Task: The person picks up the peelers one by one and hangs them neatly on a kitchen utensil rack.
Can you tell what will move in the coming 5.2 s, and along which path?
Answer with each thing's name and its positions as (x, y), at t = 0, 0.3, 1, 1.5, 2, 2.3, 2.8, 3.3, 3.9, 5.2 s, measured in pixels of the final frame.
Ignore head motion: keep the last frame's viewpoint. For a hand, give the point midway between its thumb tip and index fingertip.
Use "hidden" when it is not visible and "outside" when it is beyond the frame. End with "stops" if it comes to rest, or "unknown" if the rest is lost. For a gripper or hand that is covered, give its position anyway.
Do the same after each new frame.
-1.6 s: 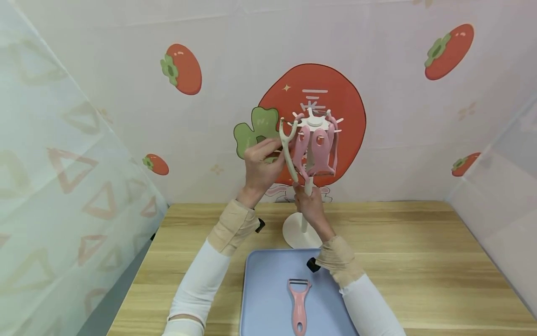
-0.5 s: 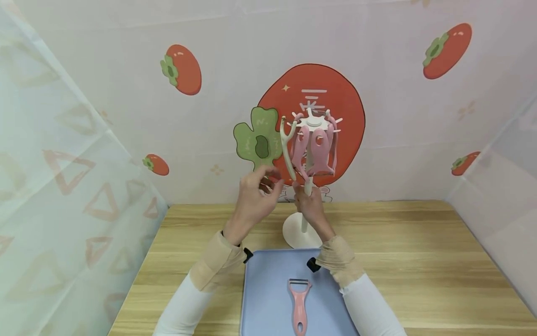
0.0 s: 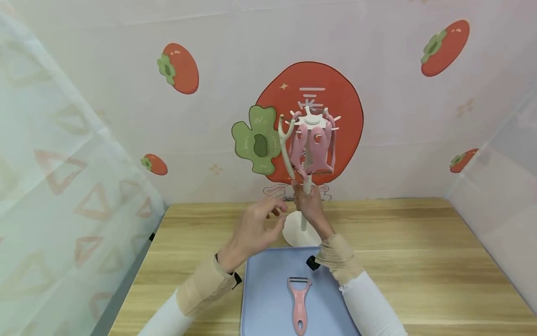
pink peeler: (300, 303) (300, 303) (300, 303) (300, 310) (302, 311) (302, 314) (299, 279) (287, 249) (280, 218) (272, 129)
left hand: (282, 215) (295, 250) (304, 300) (292, 311) (295, 314) (298, 312) (297, 282) (291, 256) (282, 218) (270, 127)

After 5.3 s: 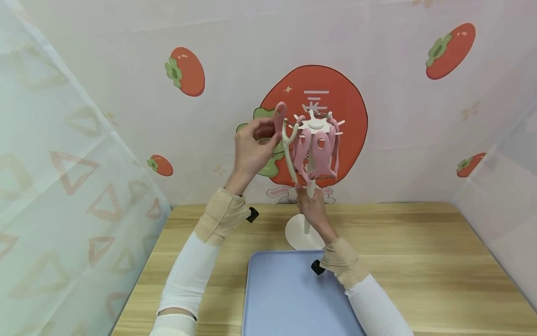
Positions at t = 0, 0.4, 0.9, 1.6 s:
pink peeler: (279, 129) (291, 121) (303, 114) (307, 118)
left hand: (277, 127) (287, 127) (294, 127) (295, 137)

